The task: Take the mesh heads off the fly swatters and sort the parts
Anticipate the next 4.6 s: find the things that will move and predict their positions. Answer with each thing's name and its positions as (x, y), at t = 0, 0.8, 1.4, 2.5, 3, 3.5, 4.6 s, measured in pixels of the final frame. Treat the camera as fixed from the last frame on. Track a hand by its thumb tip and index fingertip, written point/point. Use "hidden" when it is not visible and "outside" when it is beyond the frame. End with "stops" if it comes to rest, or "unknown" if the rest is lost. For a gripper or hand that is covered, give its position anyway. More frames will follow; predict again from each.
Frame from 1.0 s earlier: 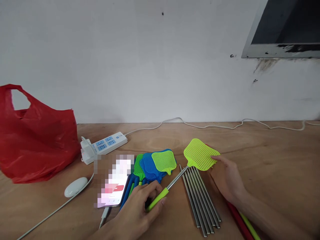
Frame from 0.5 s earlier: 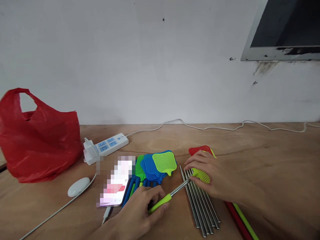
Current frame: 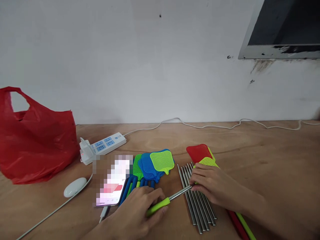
lime fly swatter: (188, 189) (186, 195) (198, 190) (190, 194) (191, 188) (191, 188) (189, 193)
left hand: (166, 209)/(164, 211) (169, 208)/(165, 214) (154, 214)/(147, 224) (162, 208)/(155, 217) (153, 204)/(146, 214) (146, 206)/(141, 214) (155, 211)/(148, 218)
right hand: (192, 185)/(193, 189) (194, 192)/(192, 199) unknown

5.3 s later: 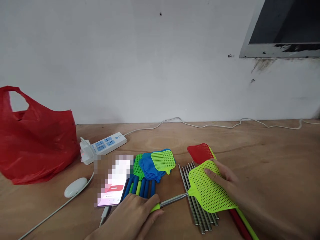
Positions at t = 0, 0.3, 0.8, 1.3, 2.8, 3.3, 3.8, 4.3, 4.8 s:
lime fly swatter: (185, 195) (190, 188) (188, 178) (211, 170) (204, 171) stops
lime handle grip: (138, 189) (138, 189) (138, 189) (138, 189) (133, 211) (157, 194) (157, 190) (159, 190) (160, 188)
telescopic metal rod: (187, 194) (187, 194) (187, 194) (187, 194) (187, 194) (184, 195) (186, 198) (187, 198) (191, 183)
left hand: (162, 209)/(155, 215) (159, 208)/(156, 213) (169, 205)/(163, 222) (147, 174)/(141, 180) (149, 180)/(134, 191) (155, 181)/(152, 184) (155, 185)/(155, 185) (158, 190)/(160, 173) (161, 188)/(159, 192)
right hand: (201, 172)/(202, 172) (207, 161)/(206, 167) (189, 176)/(183, 182) (200, 154)/(204, 155) (190, 190)/(186, 191) (186, 199)/(180, 199) (183, 204)/(185, 201) (187, 198)/(182, 192) (189, 183)/(187, 180)

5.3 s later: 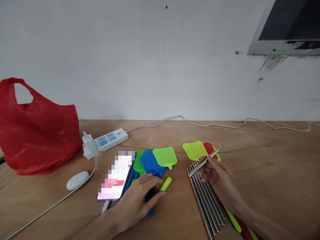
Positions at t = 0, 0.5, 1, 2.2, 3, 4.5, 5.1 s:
lime handle grip: (163, 187) (165, 192) (165, 196) (154, 208) (154, 208) (154, 199) (153, 195)
telescopic metal rod: (206, 161) (200, 169) (196, 182) (180, 189) (179, 193) (176, 181) (175, 176)
lime mesh head: (165, 157) (165, 157) (165, 157) (165, 157) (166, 158) (204, 151) (207, 155)
left hand: (164, 192)/(163, 194) (166, 196)/(167, 194) (168, 199)/(169, 197) (155, 209)/(158, 209) (158, 208)/(158, 209) (159, 200)/(157, 203) (160, 195)/(162, 195)
right hand: (206, 158)/(199, 160) (204, 167)/(197, 166) (190, 186)/(184, 183) (191, 158)/(186, 161) (171, 169)/(169, 161) (200, 161)/(198, 156) (200, 165)/(197, 163)

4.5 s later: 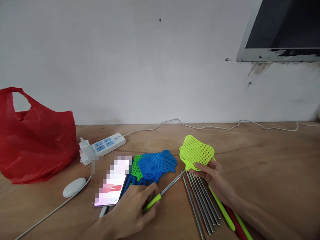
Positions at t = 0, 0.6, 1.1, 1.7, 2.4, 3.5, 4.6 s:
lime handle grip: (151, 203) (150, 199) (149, 196) (148, 190) (156, 197) hidden hidden
telescopic metal rod: (173, 183) (172, 179) (170, 181) (169, 181) (174, 191) (172, 199) (168, 195)
lime mesh head: (197, 153) (200, 157) (200, 160) (201, 170) (212, 172) (208, 179) (213, 170)
left hand: (156, 203)/(154, 206) (157, 199)/(159, 198) (157, 195)/(159, 194) (155, 190)/(154, 196) (163, 200)/(160, 204) (163, 204)/(158, 210) (150, 203)/(143, 215)
right hand: (194, 163)/(193, 158) (194, 167)/(192, 165) (193, 172)/(192, 171) (199, 163)/(194, 157) (184, 191)/(186, 192) (175, 198)/(182, 199) (188, 187)/(192, 194)

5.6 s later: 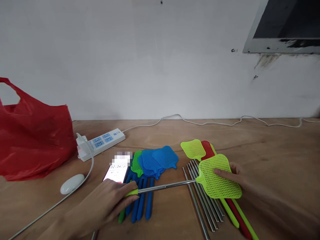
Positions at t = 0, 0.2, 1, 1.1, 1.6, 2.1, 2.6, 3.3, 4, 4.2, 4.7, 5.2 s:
lime handle grip: (130, 193) (130, 192) (134, 195) (134, 195) (133, 203) (137, 202) (140, 200) (146, 193) (225, 208) (240, 205) (235, 216) (235, 216)
telescopic metal rod: (166, 186) (166, 186) (168, 188) (168, 188) (166, 196) (166, 196) (164, 196) (171, 182) (208, 169) (215, 167) (210, 171) (210, 171)
lime mesh head: (219, 177) (221, 178) (222, 178) (223, 179) (220, 184) (215, 188) (208, 188) (210, 168) (196, 135) (198, 141) (198, 149) (198, 149)
left hand: (136, 197)/(129, 203) (137, 195)/(130, 201) (139, 195)/(135, 203) (138, 197)/(136, 203) (138, 204)/(136, 209) (141, 203)/(136, 212) (145, 202)/(140, 210) (148, 196)/(144, 203) (157, 194)/(152, 206) (154, 186)/(149, 198) (150, 184)/(146, 190) (156, 200)/(147, 206)
right hand: (210, 172)/(206, 170) (208, 176)/(206, 170) (210, 183)/(208, 173) (211, 183)/(208, 173) (207, 184)/(202, 177) (202, 186)/(198, 183) (196, 194)/(194, 179) (209, 152)/(201, 161) (198, 154)/(197, 161) (201, 156)/(204, 162) (197, 167)/(204, 172) (184, 184)/(192, 191)

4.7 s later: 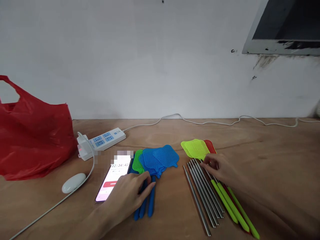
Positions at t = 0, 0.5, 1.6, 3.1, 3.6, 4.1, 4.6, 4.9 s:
blue handle grip: (151, 197) (155, 197) (163, 192) (150, 175) (143, 186) (143, 194) hidden hidden
telescopic metal rod: (197, 200) (194, 201) (188, 167) (167, 157) (158, 158) (161, 163) (171, 172) (175, 168)
blue mesh head: (166, 156) (166, 156) (166, 156) (166, 156) (168, 156) (178, 151) (194, 145) (197, 144)
left hand: (152, 182)/(148, 188) (158, 198)/(149, 204) (163, 197)/(157, 199) (151, 178)/(154, 176) (154, 172)/(150, 191) (156, 176)/(153, 193) (167, 184)/(160, 202) (170, 181)/(164, 196)
right hand: (198, 166)/(205, 170) (186, 182)/(193, 190) (190, 164)/(186, 169) (191, 166)/(185, 166) (175, 168)/(170, 160) (185, 156)/(184, 158) (192, 155)/(194, 158) (193, 155)/(195, 158)

